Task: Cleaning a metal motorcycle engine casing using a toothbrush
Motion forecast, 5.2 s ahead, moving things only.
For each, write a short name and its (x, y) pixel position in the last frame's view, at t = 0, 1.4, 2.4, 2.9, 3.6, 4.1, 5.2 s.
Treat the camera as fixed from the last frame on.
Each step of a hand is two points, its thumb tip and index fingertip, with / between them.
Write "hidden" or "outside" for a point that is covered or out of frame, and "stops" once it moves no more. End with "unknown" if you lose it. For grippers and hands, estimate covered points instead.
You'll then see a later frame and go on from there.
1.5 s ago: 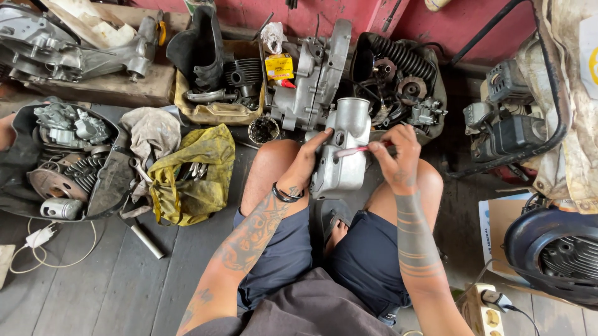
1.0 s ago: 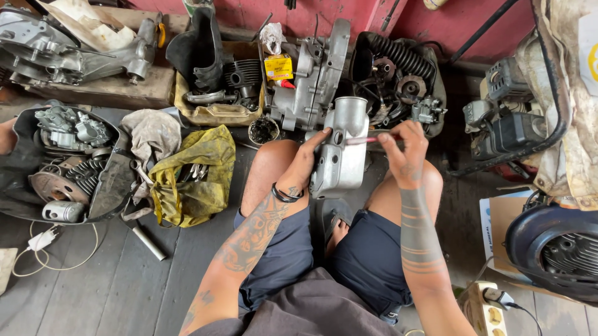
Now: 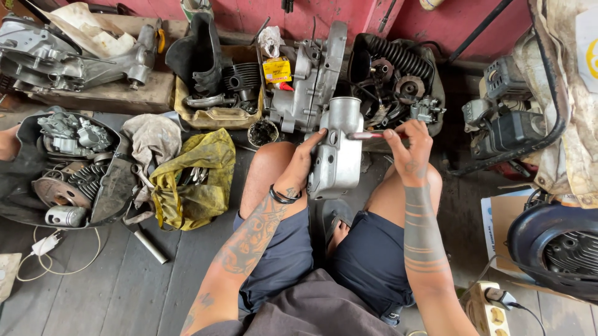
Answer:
red toothbrush: (378, 135) (371, 146) (363, 151) (373, 142) (368, 149) (364, 152) (372, 141)
right hand: (385, 131)/(393, 137) (378, 140)/(388, 145) (367, 144)/(380, 147) (378, 137)/(387, 141) (374, 143)/(382, 146) (368, 146)/(379, 149) (377, 137)/(386, 140)

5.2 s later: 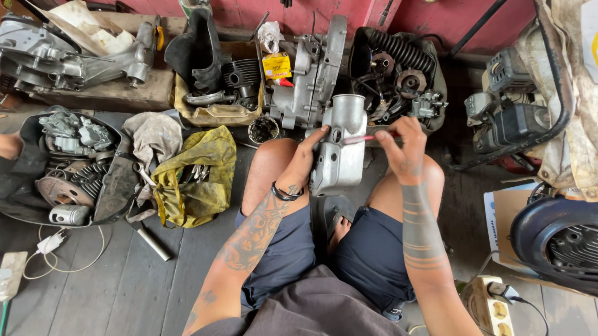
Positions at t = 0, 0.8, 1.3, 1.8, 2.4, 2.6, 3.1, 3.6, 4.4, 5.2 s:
red toothbrush: (372, 137) (370, 141) (380, 130) (386, 124) (372, 136) (374, 132) (383, 126) stops
right hand: (377, 133)/(386, 136) (375, 134)/(387, 137) (384, 126)/(396, 130) (390, 120)/(399, 127) (380, 129)/(388, 134) (379, 127)/(388, 132) (386, 123)/(395, 128) (389, 123)/(395, 129) (395, 121)/(399, 129) (393, 122)/(401, 126)

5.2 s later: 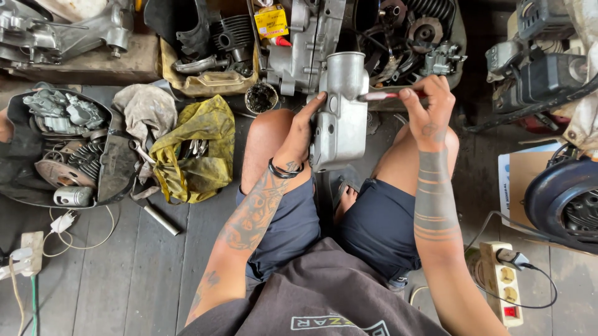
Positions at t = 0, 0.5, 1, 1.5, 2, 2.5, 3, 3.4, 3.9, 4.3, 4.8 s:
red toothbrush: (393, 95) (387, 102) (376, 113) (376, 112) (384, 104) (389, 100) (384, 106) (383, 108) (386, 101) (385, 105) (370, 124)
right hand: (400, 91)/(409, 95) (394, 95)/(405, 99) (381, 107)/(394, 107) (380, 106)/(392, 108) (390, 99)/(402, 102) (397, 95)/(407, 100) (390, 99)/(404, 104) (387, 101)/(402, 106) (391, 95)/(405, 101) (390, 97)/(399, 101) (372, 120)/(385, 113)

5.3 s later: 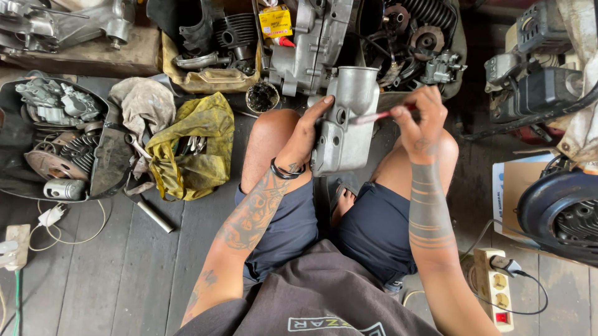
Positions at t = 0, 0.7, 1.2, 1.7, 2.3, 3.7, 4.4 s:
red toothbrush: (385, 114) (401, 104) (405, 100) (398, 108) (396, 108) (402, 111) (408, 103)
right hand: (393, 109)/(400, 108) (408, 98)/(413, 103) (411, 96)/(418, 102) (403, 103)/(414, 108) (402, 103)/(413, 106) (409, 105)/(417, 109) (415, 99)/(421, 104)

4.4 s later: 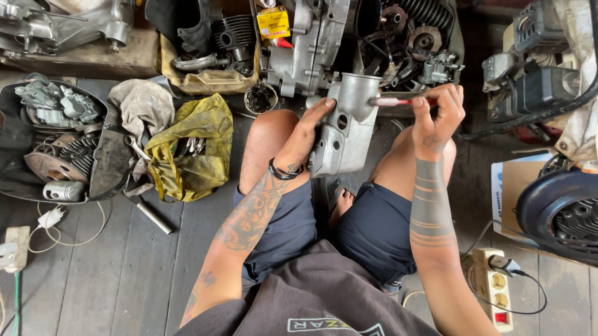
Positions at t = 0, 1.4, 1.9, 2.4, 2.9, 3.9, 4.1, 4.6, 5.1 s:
silver metal engine casing: (347, 126) (353, 132) (352, 129) (353, 132) (352, 132) (347, 123) (345, 120) (340, 116) (339, 117)
red toothbrush: (406, 102) (407, 108) (417, 94) (406, 107) (396, 106) (395, 103) (396, 101) (396, 101) (375, 121)
left hand: (318, 113)/(334, 100) (334, 119)/(347, 107) (338, 109)/(351, 108) (337, 107)/(348, 106) (342, 104)/(347, 106) (329, 96)/(335, 104) (324, 94)/(331, 101) (314, 92)/(322, 97) (309, 96)/(316, 94)
right hand: (413, 98)/(419, 102) (413, 101)/(415, 108) (426, 88)/(424, 98) (412, 101)/(417, 107) (400, 100)/(412, 106) (400, 97)/(415, 103) (400, 96)/(415, 102) (401, 97)/(414, 104) (377, 116)/(392, 115)

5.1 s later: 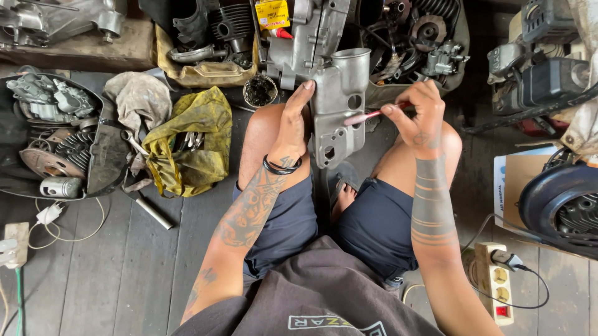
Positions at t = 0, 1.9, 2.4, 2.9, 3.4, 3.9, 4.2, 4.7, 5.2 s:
silver metal engine casing: (340, 108) (294, 58) (322, 67) (329, 53) (317, 53) (337, 61) (336, 57) (328, 55) (322, 57)
red toothbrush: (377, 113) hidden hidden (404, 61) (400, 89) (405, 68) (404, 58) (405, 63) (406, 47)
left hand: (309, 86)/(316, 84) (263, 52)/(290, 43) (290, 34)/(318, 29) (328, 70)/(306, 18) (289, 41)/(300, 42) (320, 35)/(334, 33) (311, 25)/(332, 37) (303, 25)/(324, 31) (302, 22)/(321, 23)

